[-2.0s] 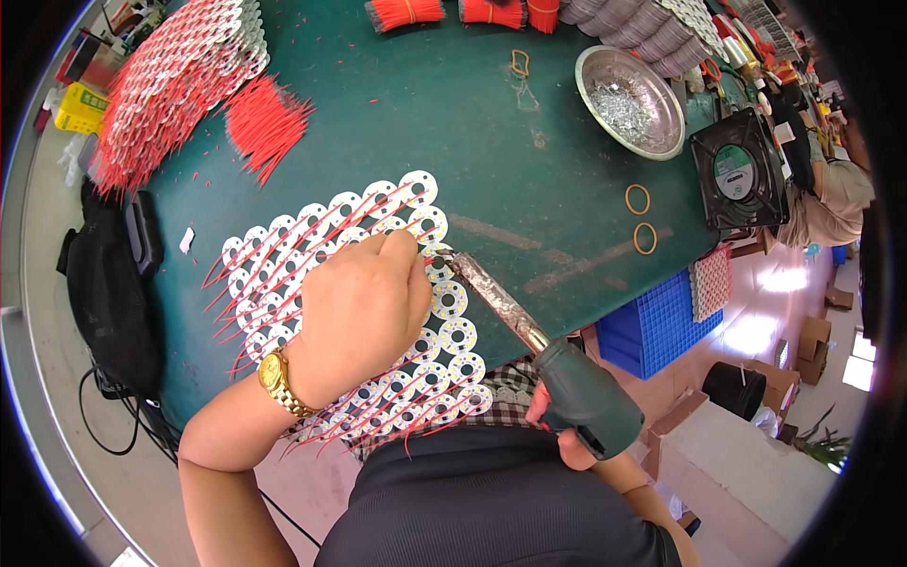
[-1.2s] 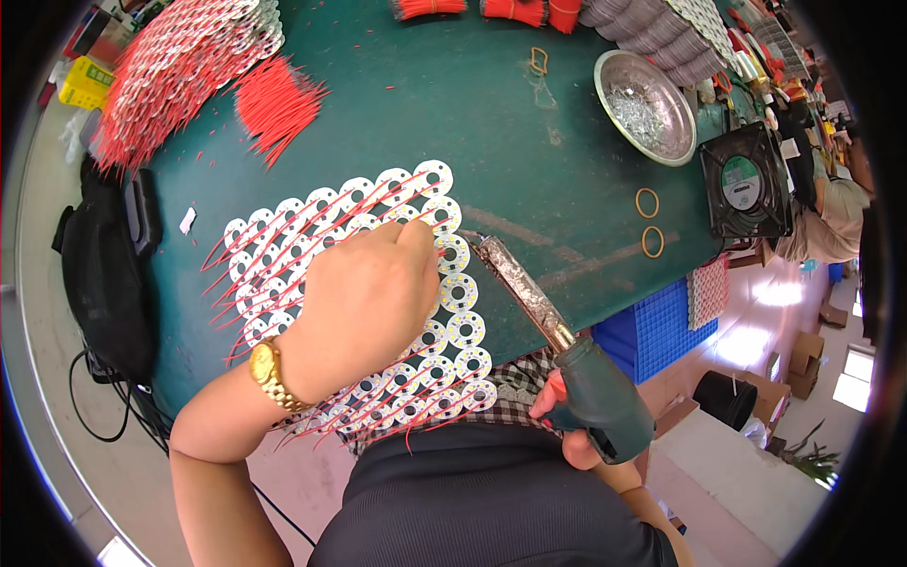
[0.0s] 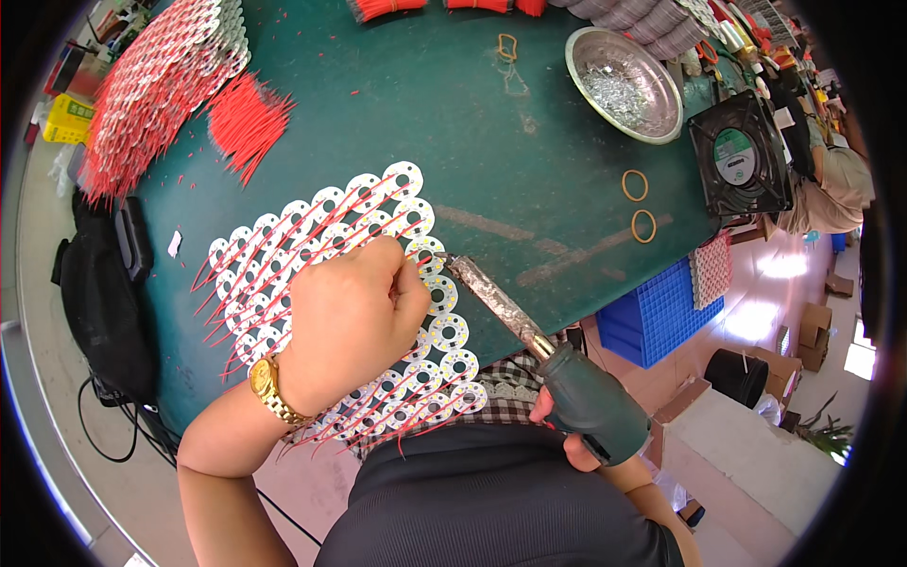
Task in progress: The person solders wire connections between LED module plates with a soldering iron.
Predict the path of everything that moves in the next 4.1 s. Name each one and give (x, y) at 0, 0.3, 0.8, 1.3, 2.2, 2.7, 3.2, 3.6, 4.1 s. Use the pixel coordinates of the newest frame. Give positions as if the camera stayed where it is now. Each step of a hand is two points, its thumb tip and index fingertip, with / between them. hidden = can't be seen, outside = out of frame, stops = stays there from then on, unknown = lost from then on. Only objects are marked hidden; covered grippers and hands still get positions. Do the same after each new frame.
green soldering gun: (558, 364) (559, 365) (562, 362) (571, 354) (573, 381) (568, 381) (567, 378) (583, 380) (577, 372)
left hand: (404, 270)/(391, 284) (402, 273)/(392, 285) (401, 272)/(390, 287) (407, 271)/(396, 286) (413, 290)/(395, 306) (405, 302)/(388, 317) (404, 302)/(388, 318) (408, 303)/(391, 319) (412, 303)/(392, 320)
right hand: (544, 449)/(546, 403) (547, 450)/(546, 402) (544, 456)/(546, 406) (557, 440)/(552, 392) (568, 467)/(547, 392) (571, 470)/(545, 406) (563, 465)/(549, 408) (575, 465)/(553, 405) (582, 457)/(559, 410)

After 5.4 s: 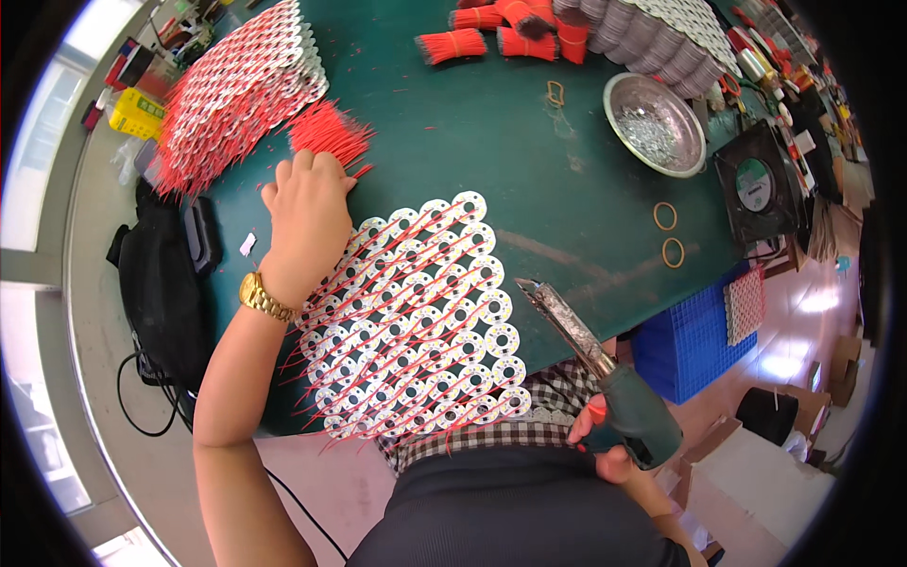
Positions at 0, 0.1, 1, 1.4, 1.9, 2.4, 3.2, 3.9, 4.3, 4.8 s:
green soldering gun: (614, 378) (613, 379) (615, 387) (617, 386) (618, 387) (610, 393) (602, 397) (627, 401) (611, 410) (607, 407)
small bunch of red wires: (359, 173) (351, 167) (484, 315) (490, 335) (470, 312) (477, 308) (477, 308) (457, 329) (479, 335) (481, 337)
left hand: (341, 181)/(333, 179) (334, 178)/(328, 177) (469, 325)/(465, 327) (474, 336)/(469, 335) (454, 325)/(456, 322) (463, 317)/(458, 321) (469, 317)/(464, 322) (443, 345)/(445, 345) (461, 340)/(456, 350) (465, 343)/(461, 350)
right hand: (614, 458)/(589, 394) (607, 460)/(587, 396) (588, 435)/(594, 427) (597, 457)/(594, 413) (595, 460)/(593, 408) (616, 467)/(589, 428) (590, 471)/(590, 433) (603, 482)/(596, 423) (605, 482)/(592, 438) (618, 480)/(594, 425)

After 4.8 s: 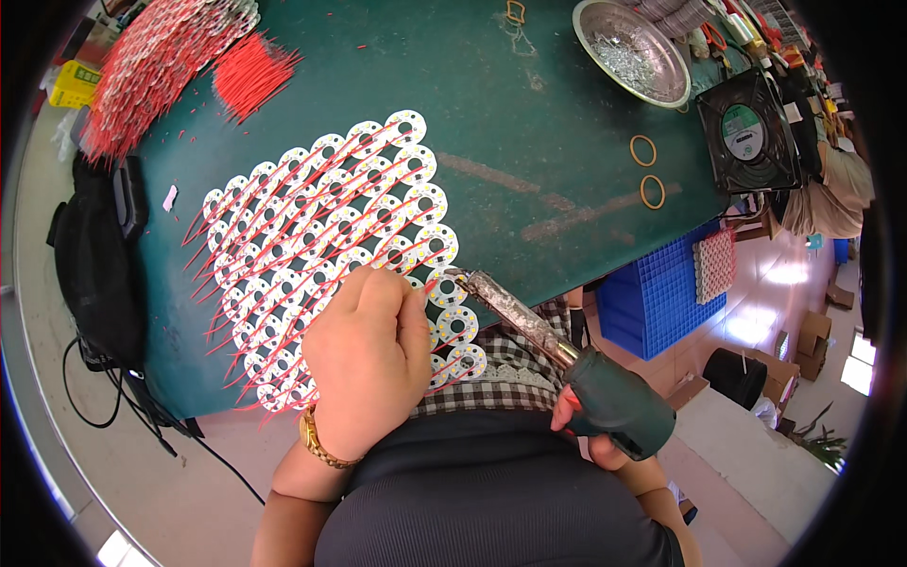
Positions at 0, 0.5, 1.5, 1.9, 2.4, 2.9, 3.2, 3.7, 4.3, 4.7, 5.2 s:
green soldering gun: (581, 369) (591, 373) (583, 369) (577, 376) (579, 385) (586, 365) (601, 361) (606, 385) (592, 389) (581, 390) (576, 388)
small bunch of red wires: (428, 286) (434, 289) (437, 288) (435, 287) (438, 285) (365, 298) (437, 310) (443, 299) stops
left hand: (409, 293)/(405, 302) (413, 292)/(406, 306) (424, 294)/(409, 303) (420, 292)/(409, 300) (425, 290)/(410, 299) (344, 315)/(335, 319) (424, 329)/(423, 319) (429, 302)/(418, 318) (435, 303)/(418, 319) (432, 309)/(419, 326) (440, 308)/(416, 324)
right hand: (598, 455)/(566, 389) (581, 437)/(569, 394) (590, 455)/(571, 412) (562, 458)/(567, 394) (557, 462)/(566, 395) (566, 436)/(565, 406) (561, 418)/(562, 395) (584, 454)/(569, 406) (582, 466)/(580, 418) (581, 460)/(576, 421) (571, 422)/(570, 421)

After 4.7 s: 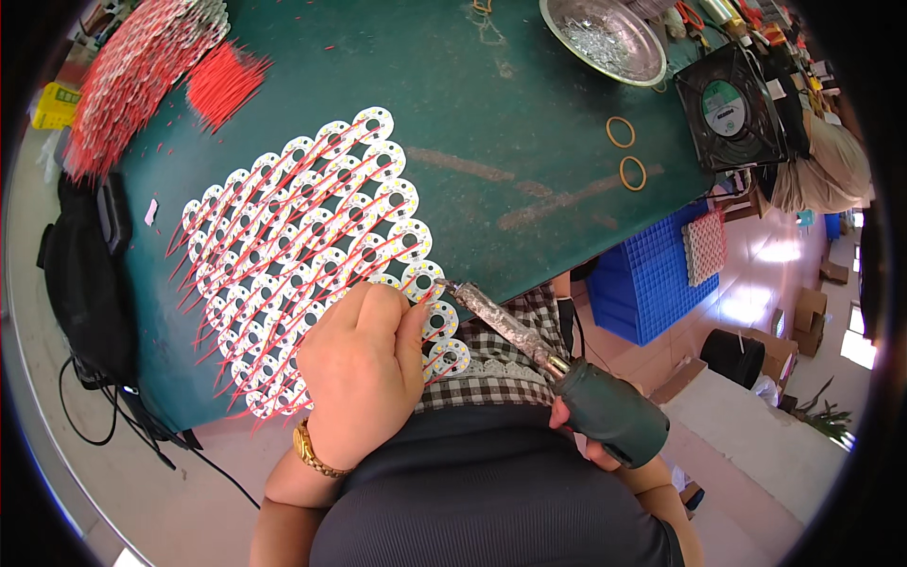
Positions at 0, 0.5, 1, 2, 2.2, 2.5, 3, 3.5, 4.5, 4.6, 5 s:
green soldering gun: (571, 380) (567, 379) (620, 384) (591, 368) (562, 374) (551, 377) (550, 384) (556, 381) (599, 334) (598, 330) (633, 300)
LED plate sheet with red wires: (316, 262) (316, 262) (297, 278) (288, 245) (288, 249) (288, 249) (288, 249) (288, 249) (288, 249) (288, 249) (291, 263)
small bunch of red wires: (427, 296) (426, 295) (342, 332) (390, 303) (394, 307) (395, 306) (396, 305) (397, 305) (86, 106) (230, 125) (225, 134)
left hand: (411, 306)/(398, 323) (419, 304)/(395, 322) (349, 333)/(337, 341) (387, 309)/(370, 316) (383, 312)/(367, 317) (382, 319)/(368, 322) unknown
right hand: (575, 452)/(569, 412) (564, 413)/(564, 412) (577, 410)/(569, 397) (594, 452)/(563, 390) (564, 452)/(546, 409) (553, 451)/(551, 410) (539, 459)/(553, 396) (550, 453)/(551, 402) (589, 432)/(568, 351) (594, 421)/(569, 359) (639, 396)/(597, 322)

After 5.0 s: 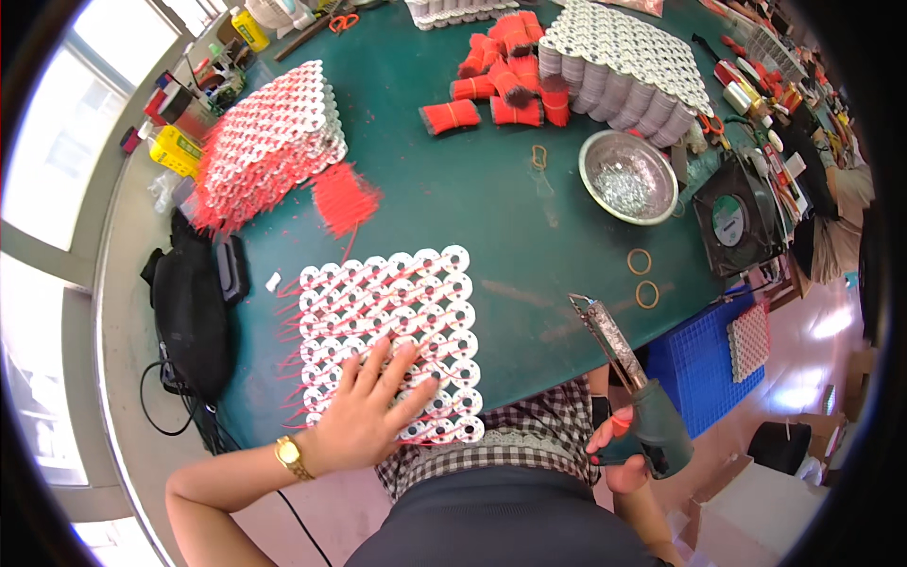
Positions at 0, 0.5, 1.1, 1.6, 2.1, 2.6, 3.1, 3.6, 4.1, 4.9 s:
green soldering gun: (643, 393) (642, 358) (657, 343) (624, 329) (604, 321) (608, 314) (621, 327) (628, 324) (635, 327) (643, 328)
LED plate sheet with red wires: (388, 346) (245, 191) (268, 119) (285, 146) (256, 164) (266, 132) stops
left hand: (404, 426)/(430, 382) (136, 219)/(139, 188) (295, 71)/(296, 53) (326, 82)/(315, 69) (313, 88)/(316, 77) (223, 87)/(343, 15) (140, 439)/(170, 390) (186, 530)/(226, 560) (193, 564)/outside outside
right hand: (639, 466)/(617, 411) (645, 432)/(622, 381) (644, 411)/(622, 366) (625, 386)/(597, 351) (617, 379)/(589, 344) (597, 373)/(590, 338) (615, 386)/(595, 345) (617, 382)/(605, 347) (625, 384)/(606, 346) (642, 394)/(613, 341)

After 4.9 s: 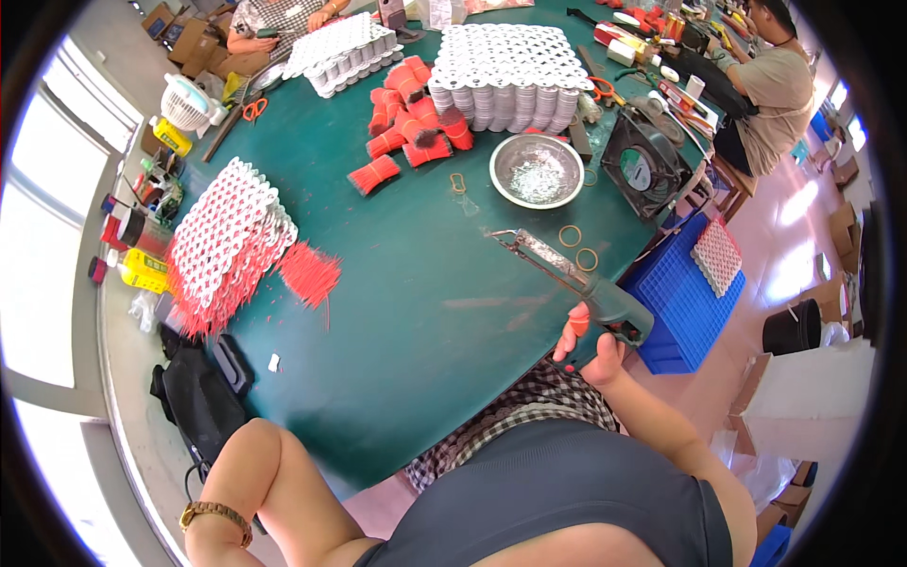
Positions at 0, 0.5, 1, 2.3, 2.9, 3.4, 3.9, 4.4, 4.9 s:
green soldering gun: (591, 289) (590, 293) (590, 300) (645, 284) (661, 272) (631, 270) (643, 270) (557, 245) (553, 236)
bare white LED plate sheet: (507, 57) (507, 57) (507, 57) (493, 290) (476, 317) (465, 312) (454, 308) stops
left hand: outside outside outside/(376, 566) (463, 391)/(481, 363) (490, 395)/(491, 325) unknown
right hand: (611, 341)/(571, 310) (610, 342)/(570, 310) (604, 347)/(564, 318) (651, 338)/(617, 304) (678, 314)/(639, 301) (662, 301)/(646, 295) (672, 303)/(637, 305) (576, 305)/(551, 285) (580, 291)/(553, 274)

